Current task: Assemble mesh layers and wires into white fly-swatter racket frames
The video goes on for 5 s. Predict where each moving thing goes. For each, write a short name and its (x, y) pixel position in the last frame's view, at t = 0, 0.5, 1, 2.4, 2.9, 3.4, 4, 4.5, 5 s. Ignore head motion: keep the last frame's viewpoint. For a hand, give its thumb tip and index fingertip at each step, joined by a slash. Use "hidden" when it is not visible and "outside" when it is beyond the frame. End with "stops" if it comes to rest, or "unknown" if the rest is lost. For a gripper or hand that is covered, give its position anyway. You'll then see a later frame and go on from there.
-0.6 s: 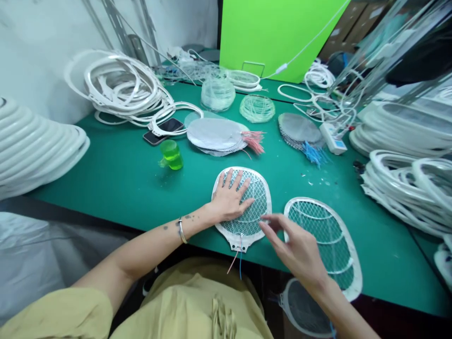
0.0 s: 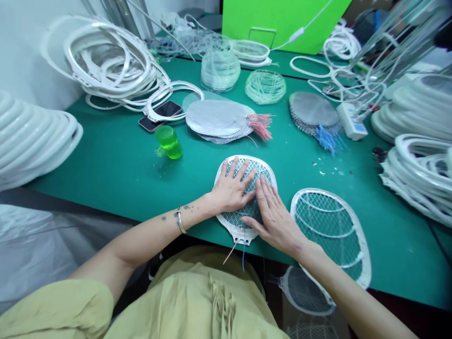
white racket frame with ribbed mesh: (330, 234) (330, 234) (330, 234) (330, 234) (342, 230) (358, 225) (246, 199) stops
left hand: (256, 193)/(257, 170) (234, 195)/(247, 171) (235, 267)/(247, 263) (250, 193)/(253, 174) (260, 202)/(257, 178) (281, 196)/(274, 174) (216, 172)/(215, 166) (220, 169)/(221, 171) (221, 171)/(219, 177)
right hand: (243, 217)/(260, 181) (237, 225)/(237, 191) (237, 233)/(235, 192) (242, 230)/(239, 194) unknown

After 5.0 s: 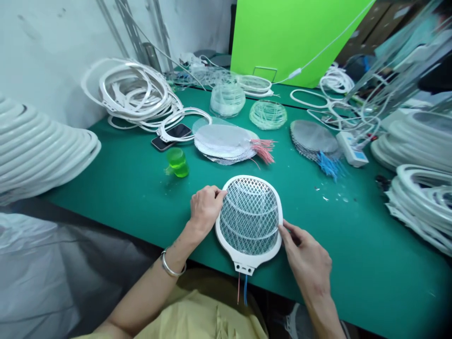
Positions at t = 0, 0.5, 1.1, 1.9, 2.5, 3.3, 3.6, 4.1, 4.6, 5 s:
left hand: (225, 191)/(222, 197) (224, 193)/(218, 199) (220, 201)/(216, 208) (219, 202)/(213, 210) (218, 202)/(215, 209) (217, 205)/(214, 201) (221, 209)/(225, 196) (233, 246)/(228, 197) (229, 234)/(225, 196) (227, 231)/(226, 194)
right hand: (284, 225)/(284, 224) (283, 226)/(284, 222) (280, 228)/(283, 233) (280, 232)/(281, 235) (278, 236)/(280, 241) (280, 238)/(283, 228) (279, 238)/(280, 222) (250, 254)/(268, 217) (248, 254)/(269, 216) (246, 253)/(266, 216)

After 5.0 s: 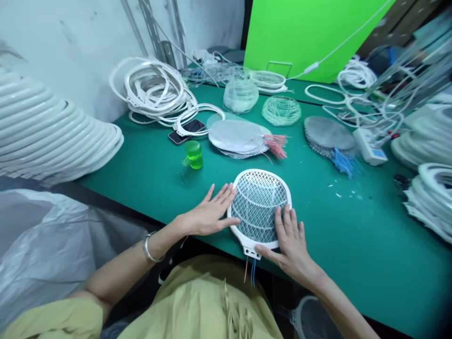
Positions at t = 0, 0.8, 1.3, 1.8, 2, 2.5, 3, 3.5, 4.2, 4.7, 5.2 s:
green glue bottle: (194, 155) (253, 242) (249, 213) (238, 216) (235, 199) (230, 183) (243, 168) (259, 149) (307, 177) (301, 169) (305, 211)
left hand: (241, 218)/(240, 185) (262, 255)/(277, 228) (261, 241)/(266, 210) (243, 226)/(253, 200) (243, 214)/(248, 185) (239, 196)/(243, 171) (248, 176)/(250, 152) (267, 164)/(268, 139) (312, 187)/(330, 161) (313, 182)/(311, 152) (311, 234)/(330, 206)
right hand: (258, 241)/(278, 207) (255, 240)/(277, 207) (255, 240)/(277, 207) (255, 240)/(277, 207) (255, 241)/(277, 206) (255, 242)/(276, 208) (257, 241)/(276, 207) (256, 240)/(275, 207) (255, 246)/(277, 208) (260, 244)/(278, 207) (288, 201)/(280, 183)

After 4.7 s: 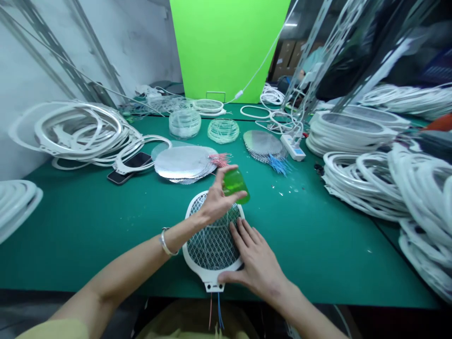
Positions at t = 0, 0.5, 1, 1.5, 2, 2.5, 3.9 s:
white racket frame with ribbed mesh: (213, 237) (213, 237) (213, 237) (213, 237) (213, 237) (213, 237) (191, 200)
green glue bottle: (235, 186) (245, 225) (246, 251) (226, 270) (146, 219) (132, 201) (132, 201)
left hand: (246, 195)/(238, 168) (253, 246)/(257, 216) (250, 273)/(259, 245) (229, 295)/(240, 265) (166, 233)/(145, 201) (180, 244)/(176, 230) (137, 247)/(156, 248)
right hand: (219, 273)/(233, 223) (240, 214)/(231, 198) (238, 214)/(231, 198) unknown

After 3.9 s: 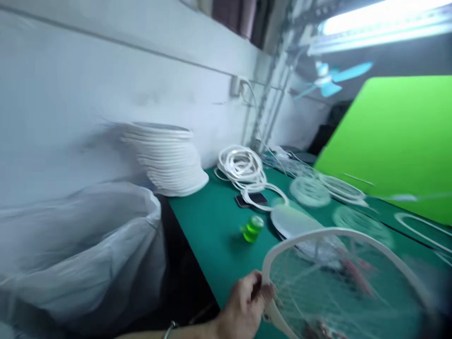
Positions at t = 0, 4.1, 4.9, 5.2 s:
white plastic racket frame: hidden (279, 317) (266, 286) (266, 286)
left hand: (274, 282)/(274, 293) outside outside/(334, 335) unknown

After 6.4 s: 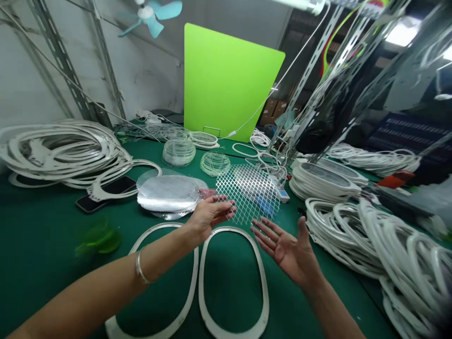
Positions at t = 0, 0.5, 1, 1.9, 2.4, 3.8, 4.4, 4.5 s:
coarse metal mesh with blue wire: (247, 195) (238, 268) (265, 281) (245, 282) (238, 280) (235, 276) stops
left hand: (233, 202)/(228, 198) (222, 279)/(215, 269) (205, 274)/(207, 272) (205, 233)/(210, 227) (210, 237)/(215, 232) (230, 291)/(233, 261) (227, 288)/(230, 259) (232, 301)/(231, 261)
right hand: (294, 216)/(262, 219) (249, 291)/(247, 264) (283, 299)/(291, 273) (255, 294)/(252, 276) (245, 291)/(245, 277) (279, 325)/outside (233, 336)/(226, 278) (232, 334)/(227, 277)

